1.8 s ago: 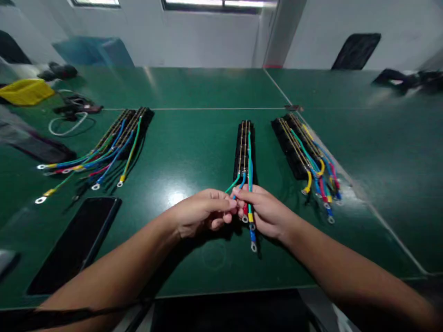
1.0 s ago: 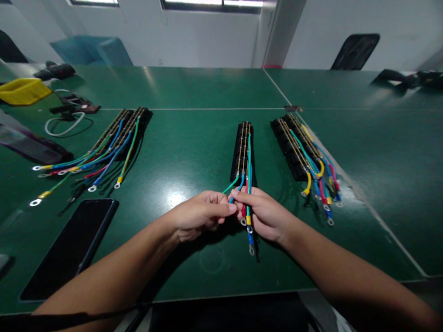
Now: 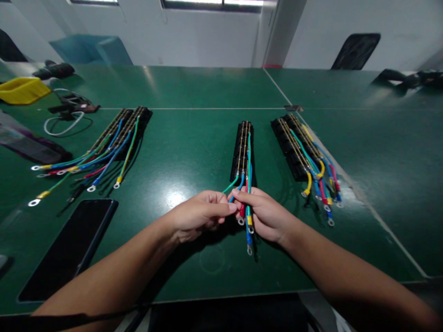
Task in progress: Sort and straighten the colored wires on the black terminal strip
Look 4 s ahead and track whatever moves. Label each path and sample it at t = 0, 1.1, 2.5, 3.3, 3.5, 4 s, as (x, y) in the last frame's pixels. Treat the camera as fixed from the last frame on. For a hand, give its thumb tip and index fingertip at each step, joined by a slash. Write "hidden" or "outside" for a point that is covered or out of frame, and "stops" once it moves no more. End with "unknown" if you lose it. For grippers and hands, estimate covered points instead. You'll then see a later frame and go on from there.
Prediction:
left hand: (240, 206)/(226, 214) (239, 207)/(223, 213) (235, 201)/(230, 215) (235, 203)/(224, 213) (231, 199)/(222, 210) (220, 191)/(215, 196)

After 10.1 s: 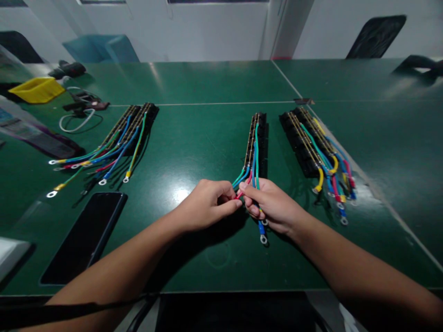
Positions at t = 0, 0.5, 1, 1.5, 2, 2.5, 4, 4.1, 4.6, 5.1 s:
right hand: (237, 184)/(243, 193) (237, 184)/(242, 193) (238, 182)/(242, 193) (237, 183)/(243, 192) (238, 182)/(244, 192) (238, 183)/(244, 191) (237, 186)/(242, 194) (236, 187)/(242, 195) (235, 192)/(243, 196) (235, 199)/(242, 200)

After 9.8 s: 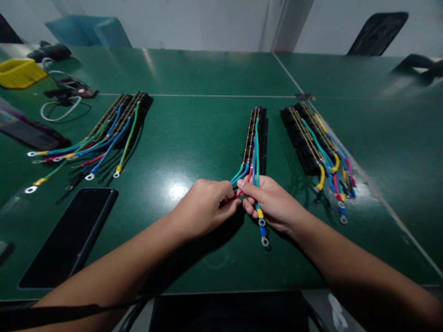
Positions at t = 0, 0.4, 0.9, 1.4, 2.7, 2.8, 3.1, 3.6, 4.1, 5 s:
left hand: (237, 201)/(230, 206) (238, 203)/(232, 206) (242, 203)/(231, 207) (238, 201)/(234, 208) (241, 203)/(234, 205) (240, 202)/(234, 205) (239, 202)/(234, 207) (239, 202)/(234, 205) (244, 200)/(232, 204) (242, 194)/(241, 203)

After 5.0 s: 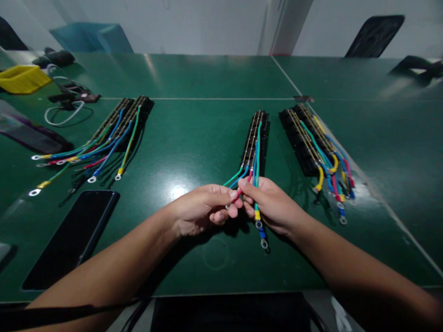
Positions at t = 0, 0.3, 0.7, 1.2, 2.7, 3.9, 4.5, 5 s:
left hand: (241, 195)/(240, 205) (244, 198)/(239, 210) (240, 201)/(231, 211) (243, 195)/(239, 207) (243, 194)/(240, 204) (246, 197)/(243, 208) (244, 194)/(241, 208) (241, 191)/(236, 203)

